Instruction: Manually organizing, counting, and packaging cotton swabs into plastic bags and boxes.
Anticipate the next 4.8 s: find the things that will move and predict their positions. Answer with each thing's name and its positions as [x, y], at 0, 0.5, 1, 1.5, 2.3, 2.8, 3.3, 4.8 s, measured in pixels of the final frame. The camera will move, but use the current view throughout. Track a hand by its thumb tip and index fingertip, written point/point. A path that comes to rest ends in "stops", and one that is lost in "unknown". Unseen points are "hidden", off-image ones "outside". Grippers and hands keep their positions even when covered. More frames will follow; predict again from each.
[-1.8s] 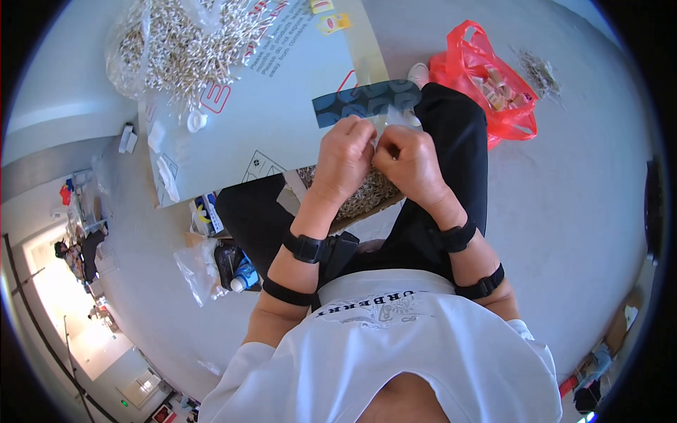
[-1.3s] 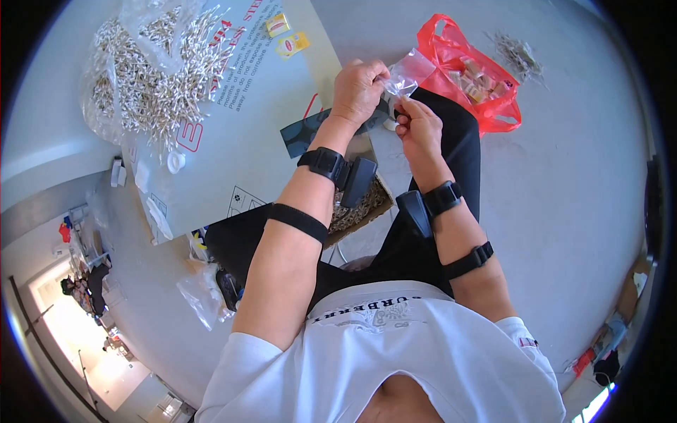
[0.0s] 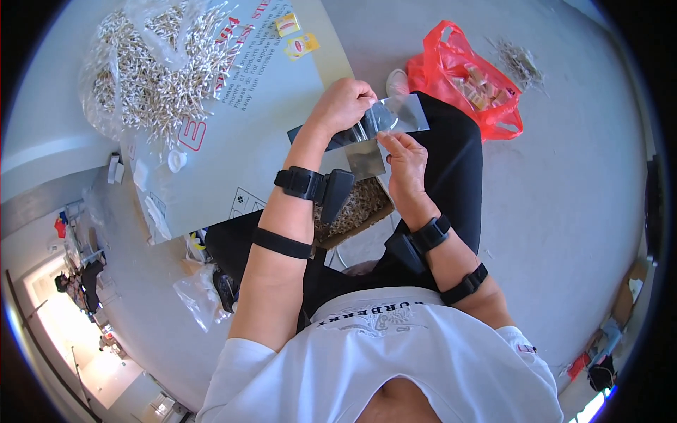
small clear plastic bag: [400, 114] [383, 115] [368, 116] stops
loose clump of cotton swabs: hidden hidden [183, 88] [180, 86] [190, 104] [213, 111] [216, 122] [208, 104]
left hand: [372, 99]/[373, 99] [349, 105]/[350, 107] [335, 107]/[331, 100] [234, 82]/[194, 70] [229, 120]/[223, 107] [219, 122]/[217, 102] [190, 108]/[189, 88] [269, 150]/[267, 144]
right hand: [379, 134]/[379, 137] [365, 143]/[369, 145] [379, 153]/[386, 156] [310, 143]/[317, 142] [301, 131]/[307, 131] [249, 119]/[244, 85] [266, 115]/[253, 106] [296, 147]/[297, 137]

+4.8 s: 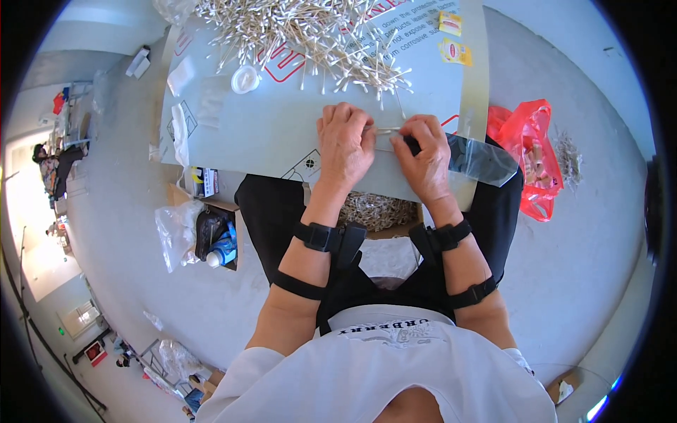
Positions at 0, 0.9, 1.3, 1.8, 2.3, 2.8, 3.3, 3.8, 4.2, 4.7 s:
small bunch of cotton swabs: [385, 131] [379, 139] [379, 139] [382, 136] [390, 146] stops
small bunch of cotton swabs: hidden hidden hidden hidden hidden hidden hidden [379, 96] [382, 101] [388, 116]
left hand: [361, 126]/[366, 120] [351, 95]/[348, 89] [367, 99]/[368, 96] [357, 124]/[369, 123] [377, 125]/[377, 110] [364, 97]/[375, 79] [329, 55]/[338, 36] [347, 92]/[358, 76] [362, 96]/[363, 90] [373, 113]/[376, 112]
right hand: [397, 142]/[405, 132] [406, 115]/[409, 105] [407, 120]/[405, 117] [415, 123]/[413, 113] [402, 129]/[401, 117] [389, 60]/[394, 44] [407, 63]/[408, 58] [404, 102]/[400, 86] [399, 114]/[401, 105] [395, 85]/[400, 83]

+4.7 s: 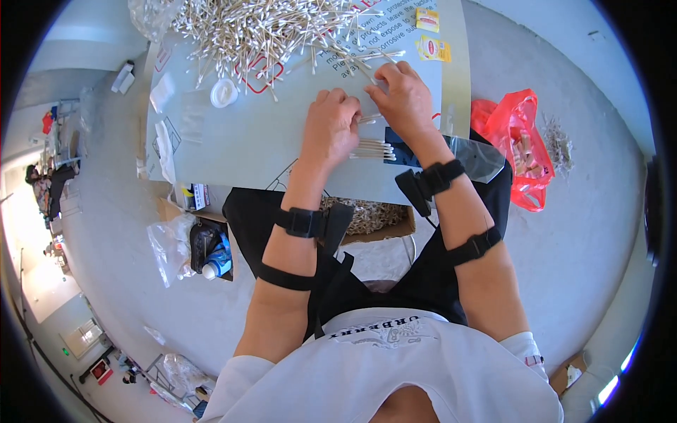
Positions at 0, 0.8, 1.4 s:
left hand: [354, 117]/[357, 116] [346, 114]/[345, 95] [348, 124]/[347, 101]
right hand: [375, 86]/[380, 84] [389, 118]/[382, 110] [412, 134]/[407, 130]

